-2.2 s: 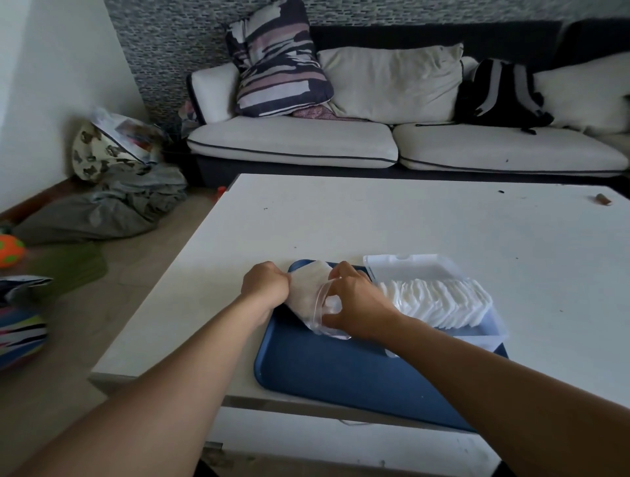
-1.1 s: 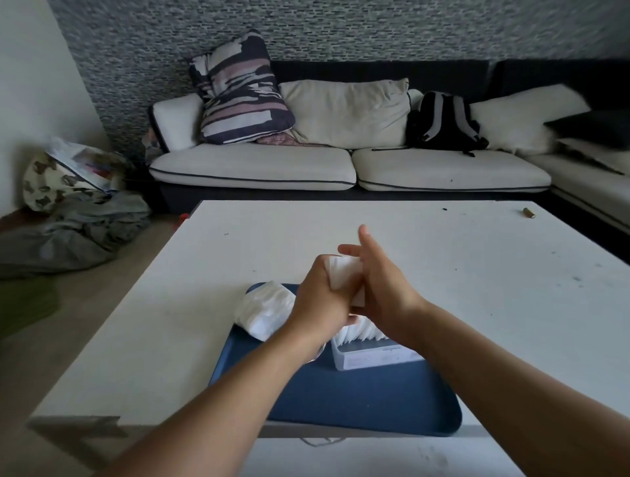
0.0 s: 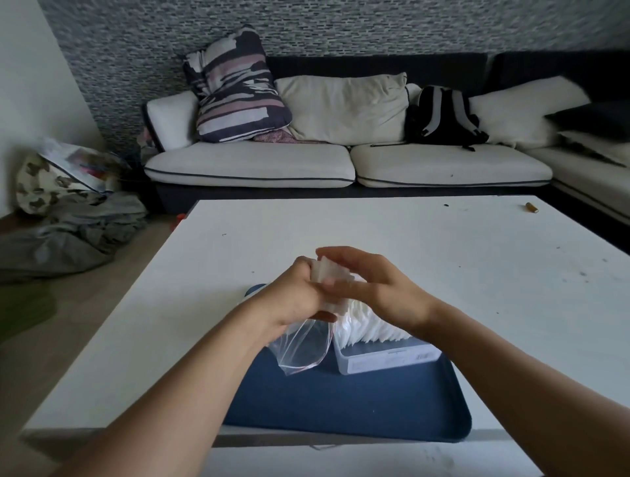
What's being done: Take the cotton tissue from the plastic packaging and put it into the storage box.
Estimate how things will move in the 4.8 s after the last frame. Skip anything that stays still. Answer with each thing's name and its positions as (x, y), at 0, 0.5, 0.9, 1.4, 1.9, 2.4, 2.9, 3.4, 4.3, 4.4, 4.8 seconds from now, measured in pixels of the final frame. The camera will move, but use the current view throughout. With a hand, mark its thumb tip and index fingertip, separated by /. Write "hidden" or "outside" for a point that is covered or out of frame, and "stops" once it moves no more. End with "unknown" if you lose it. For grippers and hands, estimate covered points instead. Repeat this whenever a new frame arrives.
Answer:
clear plastic packaging bag: (297, 342) (297, 342) (297, 342) (297, 342) (297, 342) (297, 342) (276, 320) (279, 313) (280, 318) (287, 318) (314, 336)
stack of white cotton tissues: (332, 282) (346, 270) (360, 270) (424, 332) (424, 332) hidden hidden hidden hidden hidden hidden
stack of white cotton tissues: hidden hidden hidden hidden hidden hidden hidden (278, 316) (309, 330) (338, 316) (333, 265)
left hand: (346, 296)/(336, 274) (341, 257)/(341, 244) (344, 262)/(349, 247) (369, 359)/(371, 341) (359, 356)/(358, 342) (367, 346)/(363, 344) (251, 299)/(255, 311) (258, 301)/(259, 304) (241, 299)/(246, 304) (244, 300)/(248, 310) (319, 226)/(338, 250)
right hand: (321, 288)/(318, 255) (346, 245)/(332, 253) (350, 259)/(346, 269) (410, 327)/(442, 326) (414, 326)/(434, 313) (368, 307)/(380, 327) (301, 336)/(283, 323) (286, 327)/(276, 302) (320, 334)/(329, 329) (345, 322)/(354, 317) (338, 274)/(324, 261)

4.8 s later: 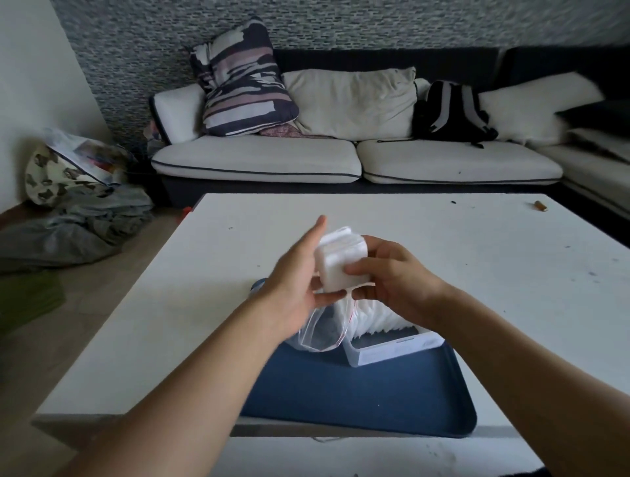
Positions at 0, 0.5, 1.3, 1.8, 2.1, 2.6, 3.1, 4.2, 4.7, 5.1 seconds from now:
stack of white cotton tissues: (342, 260) (347, 253) (356, 258) (358, 262) (356, 265) (361, 258) (363, 258) (365, 267) (375, 265) (415, 316)
left hand: (328, 221)/(347, 245) (326, 243)/(344, 248) (338, 246)/(358, 246) (336, 247)/(360, 249) (339, 247)/(364, 251) (340, 248)/(358, 248) (340, 251)/(363, 251) (372, 239)/(379, 249) (361, 244)/(356, 244) (391, 331)/(380, 319)
right hand: (347, 269)/(332, 256) (351, 265)/(352, 230) (365, 263)/(359, 241) (360, 267)/(357, 236) (361, 271)/(364, 251) (370, 268)/(364, 246) (374, 254)/(366, 248) (370, 232)/(353, 257) (365, 251)/(369, 275) (403, 307)/(436, 310)

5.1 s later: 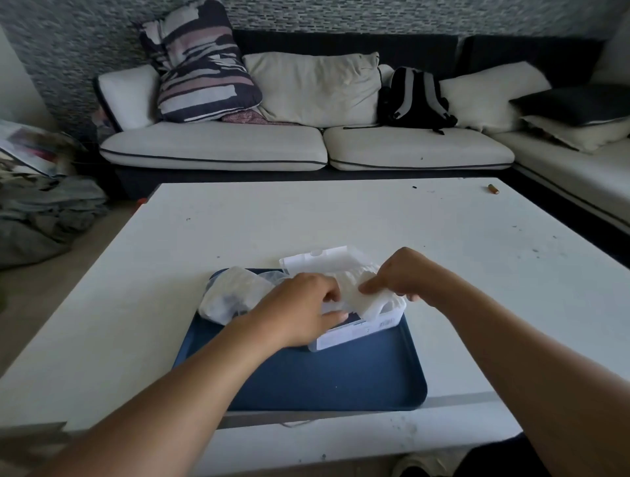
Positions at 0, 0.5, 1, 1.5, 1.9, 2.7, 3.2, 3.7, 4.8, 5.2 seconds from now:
clear plastic packaging bag: (239, 295) (239, 295) (239, 295) (239, 295) (239, 295) (229, 297) (248, 299) (242, 300) (252, 312) (232, 302)
stack of white cotton tissues: hidden hidden hidden hidden hidden hidden (246, 297) (241, 298) (321, 270) (302, 255)
left hand: (346, 314)/(336, 303) (321, 332)/(314, 337) (315, 330)/(310, 337) (339, 328)/(337, 320) (203, 272)/(197, 289) (215, 279)/(220, 286) (217, 275)/(227, 281) (214, 270)/(222, 277) (215, 272)/(206, 292) (278, 204)/(294, 223)
right hand: (359, 291)/(390, 291) (383, 298)/(378, 291) (339, 283)/(351, 295) (338, 297)/(344, 310) (280, 320)/(252, 325) (265, 295)/(271, 307) (264, 286)/(242, 279) (250, 306)/(233, 295) (324, 271)/(311, 269) (295, 253)/(270, 248)

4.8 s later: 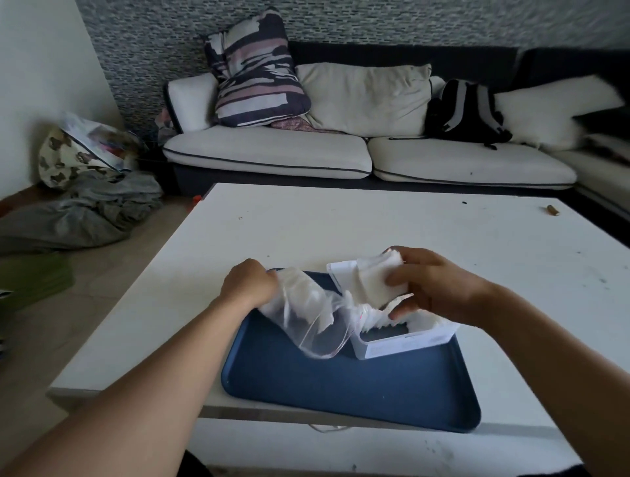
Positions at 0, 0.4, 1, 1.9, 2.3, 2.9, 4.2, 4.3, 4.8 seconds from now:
clear plastic packaging bag: (305, 312) (289, 300) (289, 300) (289, 300) (289, 300) (289, 300) (293, 318) (289, 316) (293, 305)
stack of white cotton tissues: (381, 278) (367, 262) (370, 270) (381, 263) (411, 299) hidden hidden hidden hidden
left hand: (270, 270)/(261, 288) (350, 211)/(360, 230) (359, 241)/(374, 255) (384, 262)/(365, 241) (396, 301)/(385, 283) (347, 334)/(359, 342) (267, 295)/(270, 292) (265, 289)/(271, 289) (272, 301)/(279, 300)
right hand: (384, 280)/(370, 277) (360, 259)/(334, 253) (380, 238)/(359, 246) (380, 239)/(363, 258) (406, 293)/(425, 306) (407, 325)/(416, 306) (330, 352)/(301, 335) (322, 345)/(298, 326) (305, 305)/(296, 301)

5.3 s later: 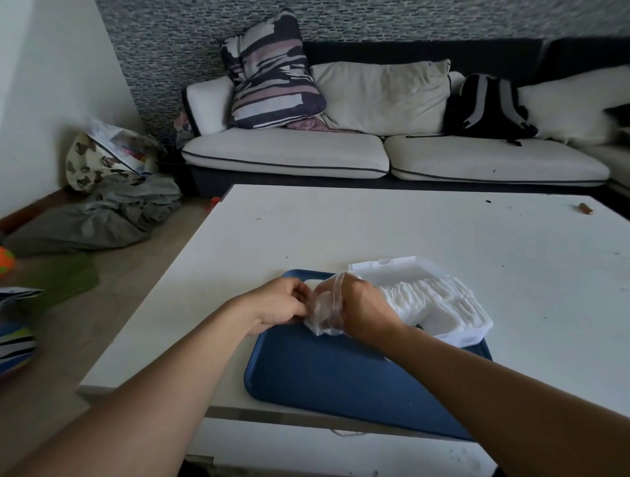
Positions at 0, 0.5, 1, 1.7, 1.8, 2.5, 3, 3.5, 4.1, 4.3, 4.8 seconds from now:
clear plastic packaging bag: (326, 305) (326, 304) (315, 298) (316, 303) (317, 304) (315, 298) (328, 296) (309, 278) stops
stack of white cotton tissues: hidden (321, 311) (319, 297) (345, 313) (333, 314) (329, 305) (399, 271) (400, 255) (397, 261) (405, 255) (405, 260)
left hand: (308, 316)/(314, 305) (303, 303)/(314, 293) (275, 289)/(281, 282) (284, 277)/(275, 288) (293, 280)/(285, 297) (297, 293)/(309, 293) (296, 271)/(286, 291) (393, 279)/(387, 254) (384, 276)/(395, 259) (382, 264)/(387, 248) (382, 257)/(398, 253)
right hand: (328, 314)/(324, 311) (335, 317)/(341, 313) (332, 311)/(349, 309) (342, 317)/(359, 322) (332, 317)/(356, 322) (324, 312)/(335, 321) (392, 274)/(379, 269) (398, 247)/(371, 252) (398, 248)/(375, 260) (408, 244)/(388, 248) (405, 253)/(391, 259)

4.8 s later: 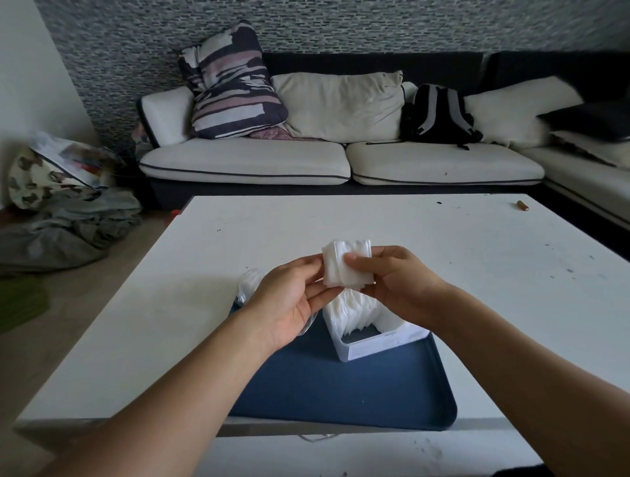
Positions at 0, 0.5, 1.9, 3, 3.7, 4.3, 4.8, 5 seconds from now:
clear plastic packaging bag: (252, 286) (252, 286) (252, 286) (252, 286) (274, 302) (264, 299) (272, 317) (274, 318)
stack of white cotton tissues: (348, 264) (343, 263) (349, 281) hidden hidden hidden hidden hidden
left hand: (325, 262)/(340, 258) (332, 269)/(336, 256) (336, 288)/(339, 252) (346, 348)/(345, 345) (260, 280)/(235, 276) (240, 297)/(247, 293) (254, 295)/(264, 297) (252, 296)/(265, 296)
right hand: (347, 257)/(337, 263) (346, 252)/(356, 261) (348, 280)/(350, 288) (372, 336)/(376, 340) (290, 326)/(291, 313) (292, 308)/(284, 300) (299, 312)/(291, 313) (302, 311)/(289, 309)

